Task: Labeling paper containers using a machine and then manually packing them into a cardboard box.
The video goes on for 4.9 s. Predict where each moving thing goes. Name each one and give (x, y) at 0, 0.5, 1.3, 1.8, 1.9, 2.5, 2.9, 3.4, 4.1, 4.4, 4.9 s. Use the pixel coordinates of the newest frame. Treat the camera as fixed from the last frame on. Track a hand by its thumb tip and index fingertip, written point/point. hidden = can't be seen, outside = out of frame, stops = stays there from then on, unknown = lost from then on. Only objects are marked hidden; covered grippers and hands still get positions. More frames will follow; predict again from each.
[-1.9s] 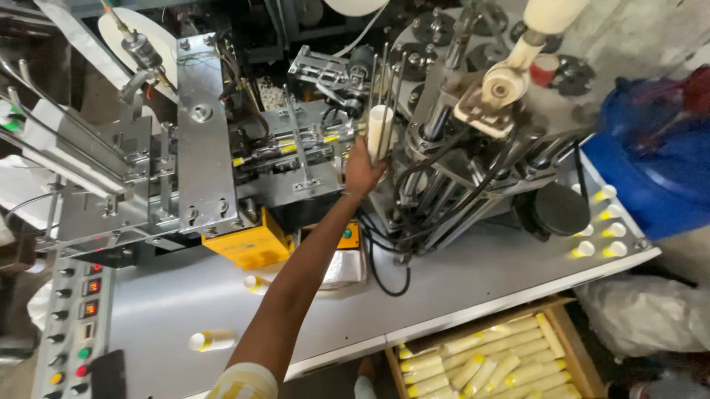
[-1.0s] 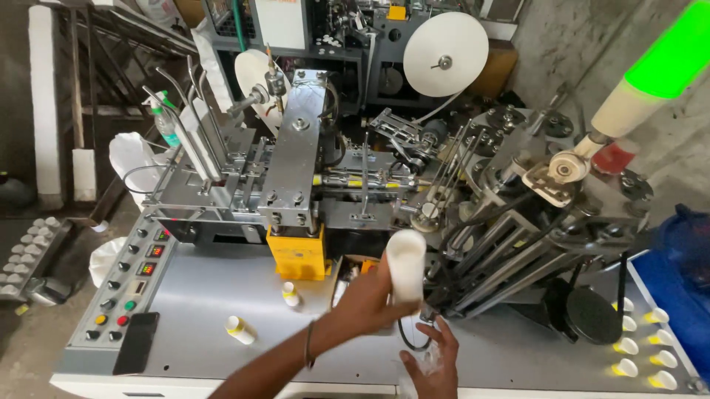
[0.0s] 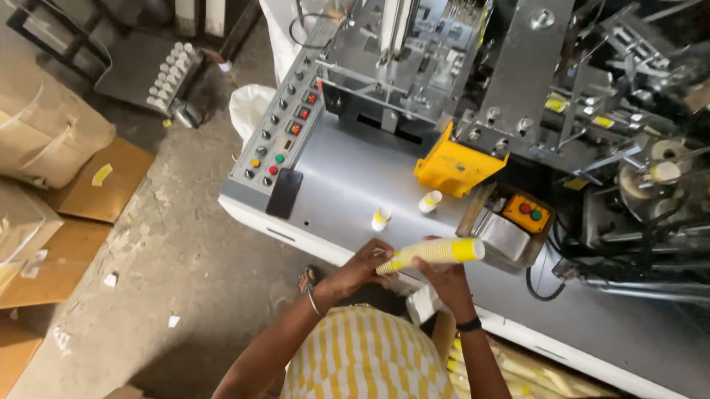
tall stack of yellow-white paper cups: (433, 253) (397, 233) stops
short stack of yellow-white paper cups: (429, 202) (429, 202) (429, 202) (433, 206) (434, 206) (420, 262) (404, 260) (436, 226) stops
clear plastic sleeve: (423, 304) (386, 276) (397, 267) (418, 247) (417, 248) (400, 302) (411, 304) (415, 264) (400, 286) (389, 285) (359, 256)
left hand: (387, 254)/(389, 256) (360, 265)/(357, 268) (372, 244)/(371, 252) (369, 257)/(361, 257) (370, 259)/(362, 257) (388, 256)/(386, 263) (381, 251)/(397, 275) (390, 270)/(386, 277) (393, 286)/(392, 291) (393, 282)/(385, 286) (311, 228)/(313, 234)
right hand: (416, 263)/(426, 244) (386, 241)/(399, 228) (394, 233)/(406, 219) (420, 212)/(446, 197) (419, 208)/(442, 194) (417, 259)/(410, 261) (398, 268)/(404, 250) (422, 242)/(446, 230) (384, 295)/(401, 262) (379, 291)/(383, 280) (402, 273)/(406, 273)

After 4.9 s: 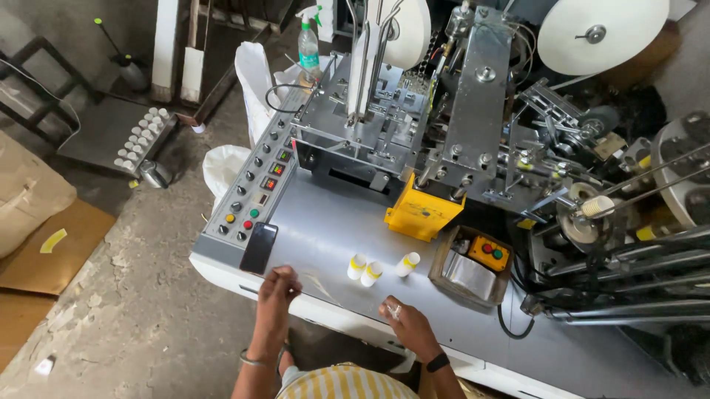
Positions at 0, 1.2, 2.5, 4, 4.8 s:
tall stack of yellow-white paper cups: (371, 274) (371, 274) (373, 275) hidden (369, 321)
clear plastic sleeve: (338, 297) (359, 306) (373, 263) hidden (378, 318)
left hand: (290, 272)/(293, 278) (347, 289)/(344, 295) (373, 301)/(379, 282) (348, 334)/(354, 320) (371, 296)/(370, 287)
right hand: (381, 312)/(385, 312) (361, 309)/(360, 312) (391, 286)/(387, 263) (342, 338)/(345, 332) (378, 300)/(384, 281)

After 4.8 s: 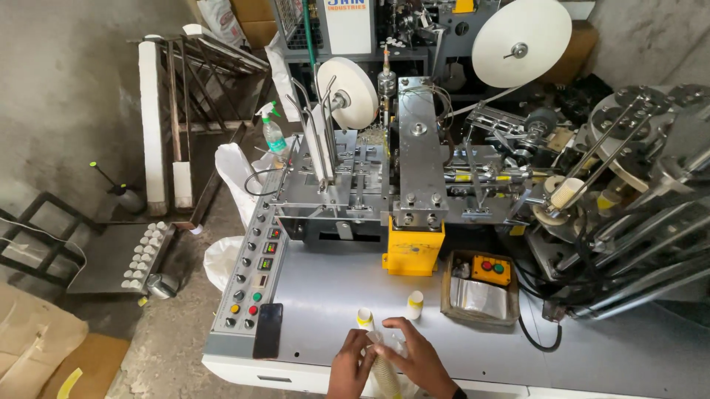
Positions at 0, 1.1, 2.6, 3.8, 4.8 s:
tall stack of yellow-white paper cups: (385, 375) (451, 397) hidden hidden hidden
tall stack of yellow-white paper cups: hidden (570, 192) (570, 192) (626, 119) (410, 340)
clear plastic sleeve: (387, 368) outside hidden hidden hidden
left hand: (376, 347)/(373, 338) (394, 384)/(392, 376) outside outside (392, 326)/(398, 320)
right hand: (380, 349)/(382, 327) (435, 389)/(437, 358) (473, 273)/(487, 269) (609, 134)/(653, 121) (407, 359)/(397, 325)

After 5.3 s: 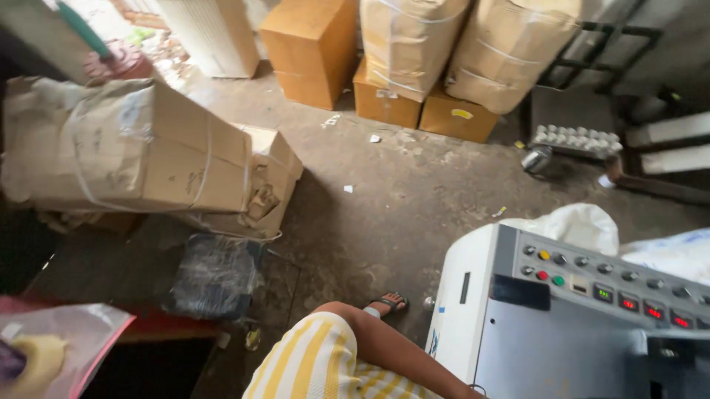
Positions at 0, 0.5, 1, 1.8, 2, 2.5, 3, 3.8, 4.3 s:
short stack of yellow-white paper cups: (509, 287) (509, 287) (509, 287) hidden hidden hidden (415, 283) (435, 293) (424, 284)
tall stack of yellow-white paper cups: (499, 308) (510, 294) (519, 281) (495, 304) (492, 304) (452, 304) (497, 304) (458, 274) (457, 275)

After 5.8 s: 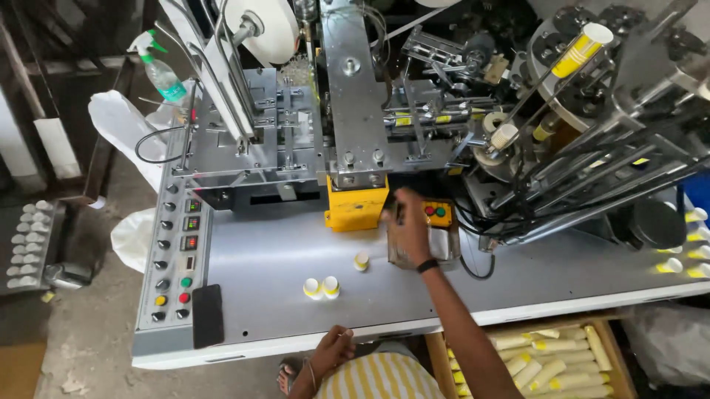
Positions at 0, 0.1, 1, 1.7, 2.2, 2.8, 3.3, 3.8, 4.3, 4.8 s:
clear plastic sleeve: hidden hidden hidden hidden (409, 242) (386, 281) (343, 322) (336, 344) (328, 344) (326, 272)
few nested yellow paper cups: (581, 51) (581, 51) hidden (362, 255) stops
left hand: (350, 331)/(351, 336) (349, 332)/(351, 336) (347, 327)/(347, 331) (346, 330)/(345, 335) (343, 335)/(342, 341) (347, 317)/(344, 311) (338, 322)/(329, 325) (327, 354)/(325, 350) (327, 353)/(318, 353) (325, 312)/(324, 308)
right hand: (387, 215)/(403, 194) (426, 170)/(447, 157) unknown

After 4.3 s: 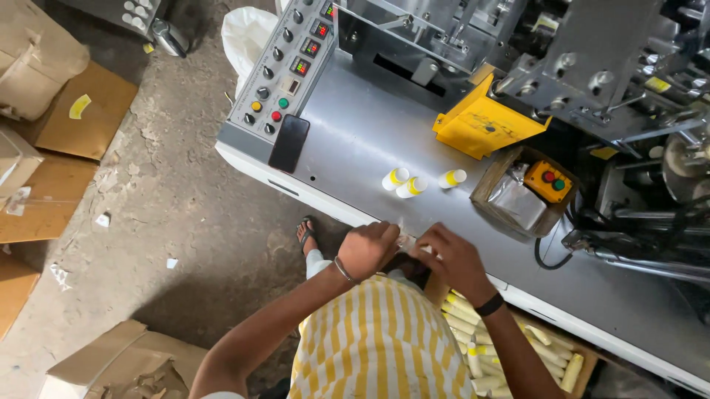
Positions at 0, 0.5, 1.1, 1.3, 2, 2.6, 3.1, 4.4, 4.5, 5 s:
tall stack of yellow-white paper cups: (412, 187) (416, 188) (412, 227) (442, 250) (507, 351) outside outside (532, 376) stops
clear plastic sleeve: (406, 241) (418, 176) (409, 229) (442, 250) (508, 352) outside outside (532, 376) stops
left hand: (399, 247)/(391, 242) (394, 209)/(396, 205) (389, 241)/(394, 225) (398, 248)/(403, 235) (489, 295)/(492, 294) outside outside (525, 379)/(537, 366) (520, 380)/(534, 369) (519, 377)/(538, 372)
right hand: (416, 255)/(419, 250) (432, 191)/(429, 187) (406, 241)/(410, 241) (413, 252)/(418, 253) (542, 330)/(541, 323) outside outside outside/(546, 389) (535, 398)/(547, 391) (542, 391)/(547, 391)

